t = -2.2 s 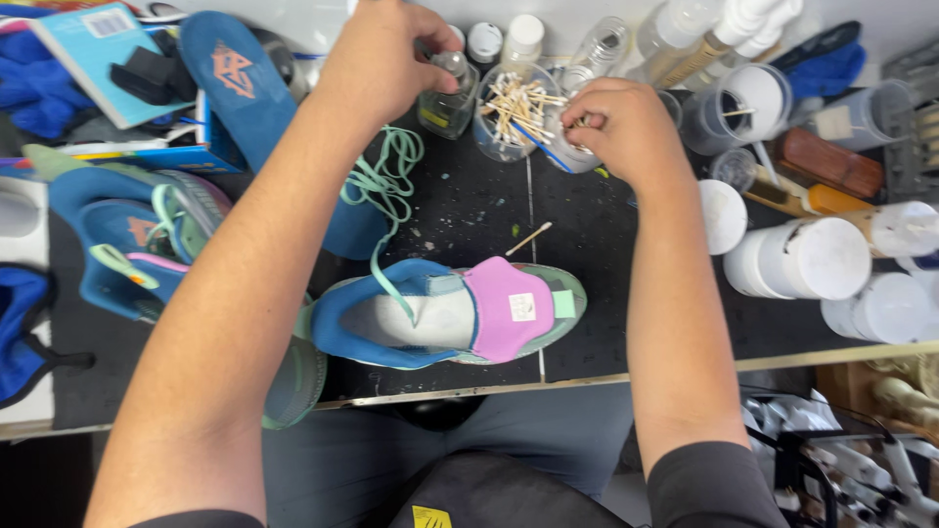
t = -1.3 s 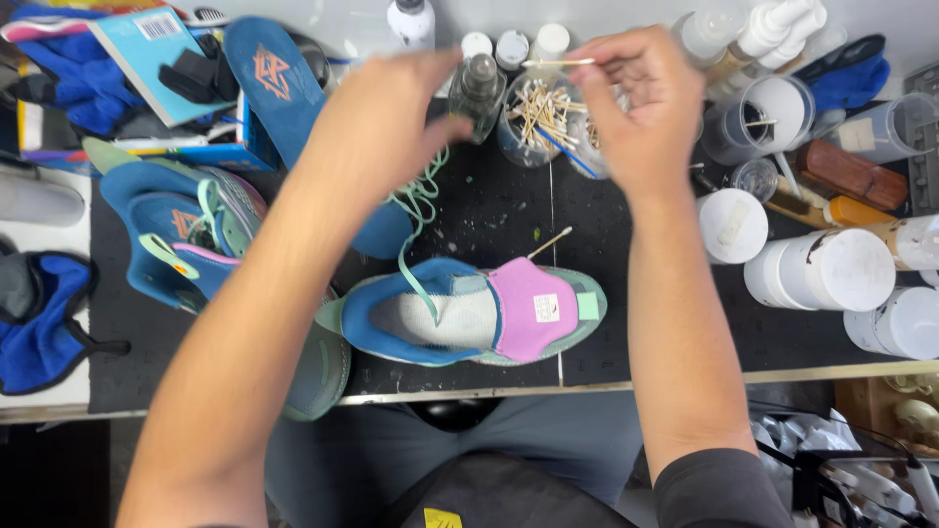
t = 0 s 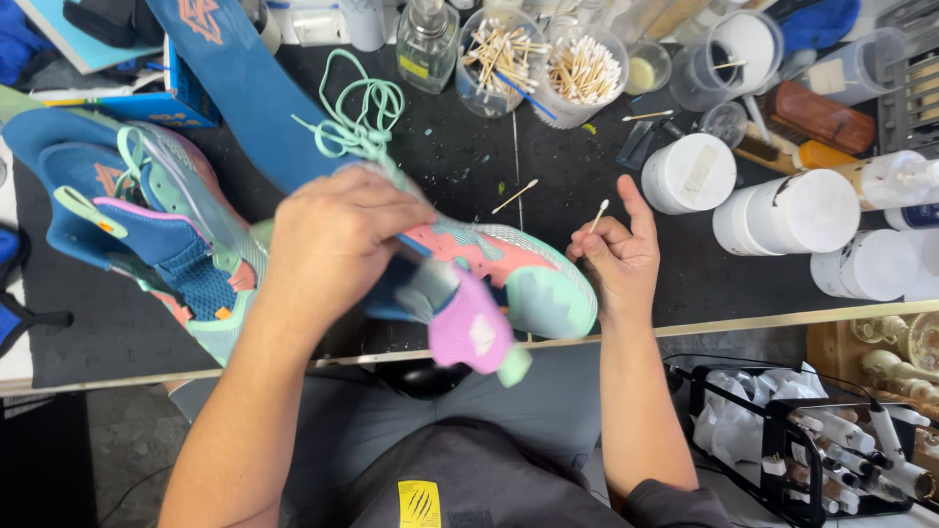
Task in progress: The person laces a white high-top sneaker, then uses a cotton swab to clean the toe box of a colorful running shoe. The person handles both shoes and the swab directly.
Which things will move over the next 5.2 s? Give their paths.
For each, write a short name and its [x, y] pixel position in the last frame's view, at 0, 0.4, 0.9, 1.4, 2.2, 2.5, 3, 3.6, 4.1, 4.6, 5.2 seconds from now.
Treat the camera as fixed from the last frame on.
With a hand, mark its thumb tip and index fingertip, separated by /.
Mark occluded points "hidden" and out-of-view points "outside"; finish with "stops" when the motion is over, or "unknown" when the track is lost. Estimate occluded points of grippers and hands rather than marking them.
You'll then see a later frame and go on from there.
mint, coral and blue sneaker with pink tongue: [448, 271] [384, 232] [364, 223] stops
wooden cotton swab: [596, 221] [547, 261] [518, 254] [503, 275] [497, 269] [500, 267] [501, 279] [508, 275] [501, 270] [495, 266] [525, 263]
left hand: [391, 238]/[422, 217] [341, 210]/[374, 201] [322, 214]/[367, 202] [313, 220]/[360, 209] [314, 220]/[361, 209] [314, 222]/[361, 210] [309, 245]/[355, 215] [340, 222]/[358, 212] [347, 215]/[359, 214] stops
right hand: [588, 240]/[615, 198] [552, 267]/[545, 256] [525, 253]/[518, 250] [515, 275]/[509, 263] [509, 272]/[502, 256] [509, 270]/[502, 256] [515, 279]/[508, 267] [516, 275]/[510, 268] [513, 269]/[509, 260] [507, 268]/[504, 257] [525, 265]/[538, 268]

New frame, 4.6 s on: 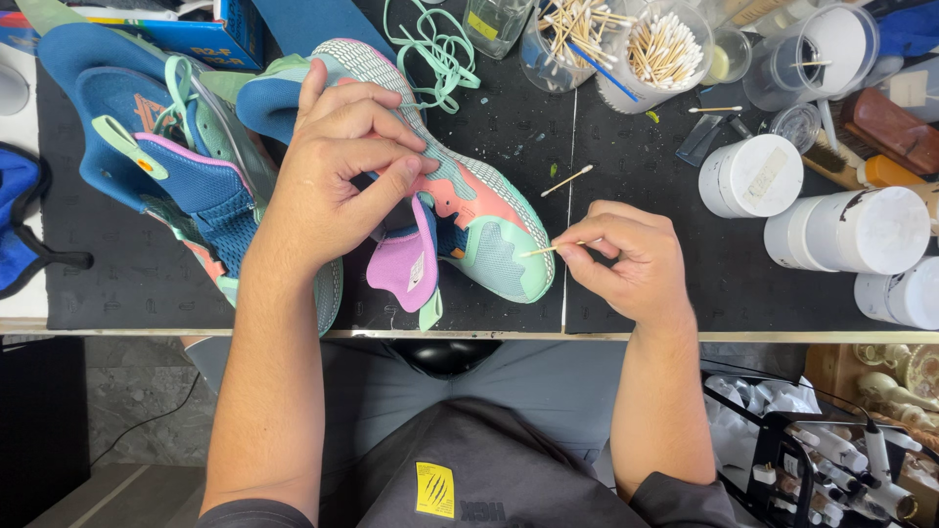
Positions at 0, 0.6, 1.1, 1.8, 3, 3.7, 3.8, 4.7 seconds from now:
wooden cotton swab: [553, 248] [586, 249] [568, 205] [573, 205] [628, 209] [555, 260] [559, 260] [561, 268]
right hand: [565, 253]/[565, 240] [587, 251]/[598, 257] [518, 243]/[565, 221] [529, 240]/[566, 227] [613, 218]/[594, 220] [559, 265]/[558, 249] [565, 266]/[565, 249] [567, 268]/[572, 256]

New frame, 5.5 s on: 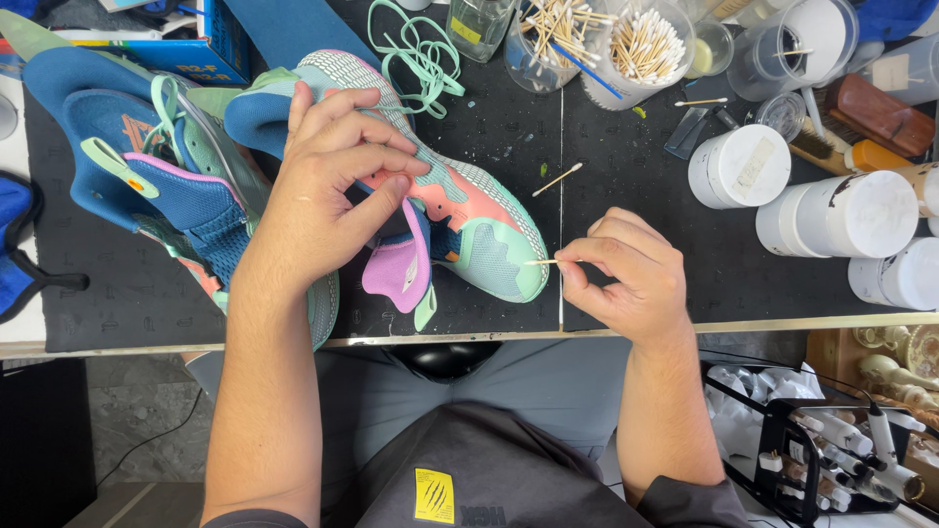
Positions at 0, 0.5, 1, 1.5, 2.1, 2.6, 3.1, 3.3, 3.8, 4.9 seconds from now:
mint, coral and blue sneaker with pink tongue: [417, 185] [418, 184] [416, 184] [418, 182] [407, 194] [405, 192] [405, 193] [406, 195] [402, 195] [397, 199]
wooden cotton swab: [555, 261] [556, 262] [561, 266] [565, 268] [578, 271] [572, 290] [568, 292] [569, 292] [566, 288] [570, 269]
left hand: [406, 188]/[419, 174] [406, 188]/[419, 174] [404, 189]/[417, 175] [404, 185]/[416, 174] [383, 203]/[398, 192] [378, 201]/[393, 190] [378, 204]/[392, 193] [378, 204]/[392, 193] [375, 205]/[390, 194] [372, 209]/[388, 201]
right hand: [569, 262]/[571, 249] [567, 260]/[569, 251] [564, 269]/[569, 258] [565, 268]/[569, 260] [578, 271]/[578, 269] [562, 287]/[575, 290] [556, 287]/[575, 291] [557, 286]/[573, 290] [555, 283]/[570, 284] [565, 267]/[576, 269]

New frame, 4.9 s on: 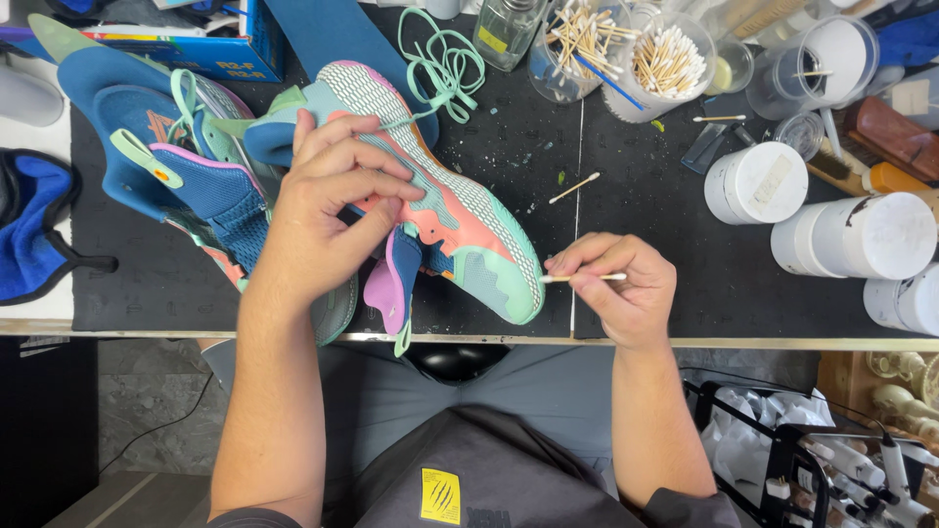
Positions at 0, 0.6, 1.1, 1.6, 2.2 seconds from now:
mint, coral and blue sneaker with pink tongue: [418, 202] [422, 236] [418, 237] [413, 240] [423, 241]
wooden cotton swab: [582, 277] [554, 267] [528, 281] [525, 271] outside
left hand: [393, 211]/[410, 203] [404, 216]/[328, 172] [400, 202]/[375, 153] [411, 211]/[386, 159] [443, 229]/[426, 199]
right hand: [577, 275]/[588, 277] [569, 251]/[549, 263] [539, 272]/[531, 272] [530, 268]/[533, 264] outside

